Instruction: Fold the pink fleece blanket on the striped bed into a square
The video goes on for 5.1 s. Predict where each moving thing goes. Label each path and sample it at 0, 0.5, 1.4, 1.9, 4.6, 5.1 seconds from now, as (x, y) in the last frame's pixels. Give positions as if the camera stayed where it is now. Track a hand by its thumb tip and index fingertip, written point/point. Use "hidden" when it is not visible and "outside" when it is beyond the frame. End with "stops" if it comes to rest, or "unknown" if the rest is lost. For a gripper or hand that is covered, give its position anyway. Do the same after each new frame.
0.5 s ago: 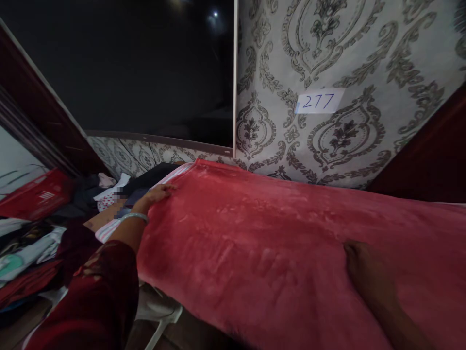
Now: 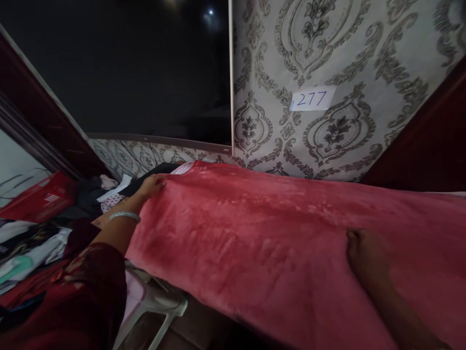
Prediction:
pink fleece blanket: (317, 253) (320, 259) (317, 267) (351, 297) (320, 241) (326, 245)
left hand: (165, 183)/(167, 181) (148, 170)/(149, 168) (148, 164)/(149, 162) (131, 152)/(132, 148) (202, 168)/(199, 168) (185, 194)/(182, 192)
right hand: (349, 231)/(343, 234) (344, 233)/(337, 235) (328, 234)/(326, 238) (385, 227)/(380, 228) (337, 197)/(340, 201) (346, 200)/(350, 200)

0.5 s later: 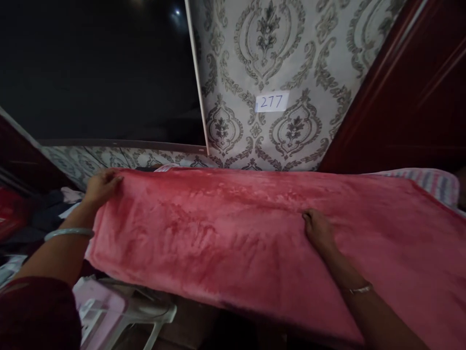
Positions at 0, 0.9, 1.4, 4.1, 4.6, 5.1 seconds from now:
pink fleece blanket: (284, 238) (282, 245) (301, 261) (288, 225) (292, 227) (288, 233)
left hand: (119, 177)/(121, 174) (119, 170)/(119, 168) (98, 159)/(99, 155) (179, 171)/(176, 172) (163, 198)/(160, 197) (147, 227)/(136, 233)
right hand: (304, 215)/(300, 218) (292, 217)/(291, 221) (327, 205)/(325, 206) (300, 186)/(303, 190) (306, 188)/(310, 188) (283, 283)/(274, 264)

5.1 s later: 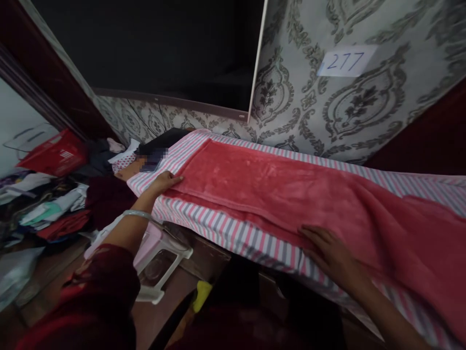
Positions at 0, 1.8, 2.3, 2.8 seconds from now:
pink fleece blanket: (320, 209) (325, 217) (320, 216) (326, 220)
right hand: (305, 247)/(297, 232) (313, 257)/(295, 244) (316, 254)/(299, 238) (319, 261)/(303, 247)

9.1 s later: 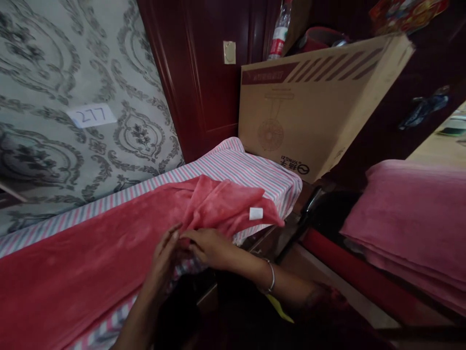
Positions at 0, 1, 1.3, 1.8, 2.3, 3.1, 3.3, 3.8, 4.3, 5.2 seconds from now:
pink fleece blanket: (113, 248) (118, 248) (125, 243) (119, 251) (119, 246) (107, 258) (106, 258) (107, 255) (104, 265) (114, 251)
left hand: (181, 233)/(181, 225) (191, 248)/(184, 225) (193, 241)/(187, 218) (204, 222)/(195, 202) (176, 183)/(172, 172) (223, 224)/(226, 215) (219, 224)/(224, 223) (215, 214)/(216, 222) (225, 225)/(230, 216) (154, 212)/(149, 201)
right hand: (189, 249)/(174, 244) (243, 179)/(236, 179) (275, 229)/(266, 222) (254, 248)/(258, 231) (262, 232)/(255, 223) (226, 218)/(230, 208) (225, 222)/(229, 211) (228, 225)/(228, 227) (227, 224)/(222, 218) (249, 144)/(247, 144)

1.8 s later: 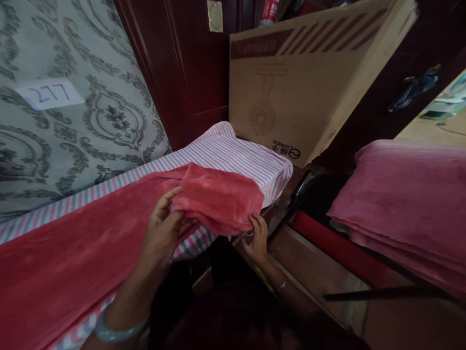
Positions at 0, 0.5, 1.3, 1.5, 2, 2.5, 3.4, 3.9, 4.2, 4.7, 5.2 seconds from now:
pink fleece blanket: (95, 248) (93, 243) (86, 256) (85, 256) (86, 253) (86, 262) (95, 247) (119, 215) (130, 205) (131, 217) (136, 208)
left hand: (188, 213)/(180, 192) (155, 172)/(149, 160) (211, 213)/(214, 203) (207, 213)/(212, 212) (201, 204)/(203, 212) (212, 214)/(218, 204) (137, 204)/(132, 193) (161, 222)/(160, 211) (159, 222)/(159, 211) (178, 228)/(180, 214) (187, 228)/(200, 221)
right hand: (244, 234)/(248, 217) (251, 219)/(245, 210) (213, 207)/(218, 197) (212, 211)/(217, 200) (216, 214)/(216, 216) (215, 213)/(210, 207) (237, 128)/(236, 128) (269, 147)/(270, 146) (270, 123)/(270, 124) (272, 155)/(275, 158) (273, 158)/(275, 158)

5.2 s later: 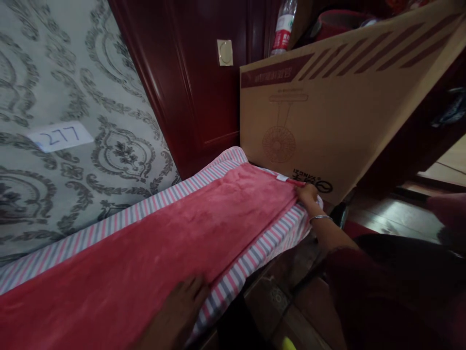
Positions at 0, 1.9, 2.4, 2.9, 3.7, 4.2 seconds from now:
pink fleece blanket: (124, 277) (161, 249) (161, 252) (152, 259) (129, 277) (129, 277)
left hand: (190, 297)/(208, 286) (143, 219)/(143, 227) (143, 217)/(142, 226) (211, 253)/(216, 233) (232, 259)/(236, 237) (228, 264)/(233, 258)
right hand: (297, 188)/(300, 187) (249, 166)/(254, 168) (257, 172)/(261, 172) unknown

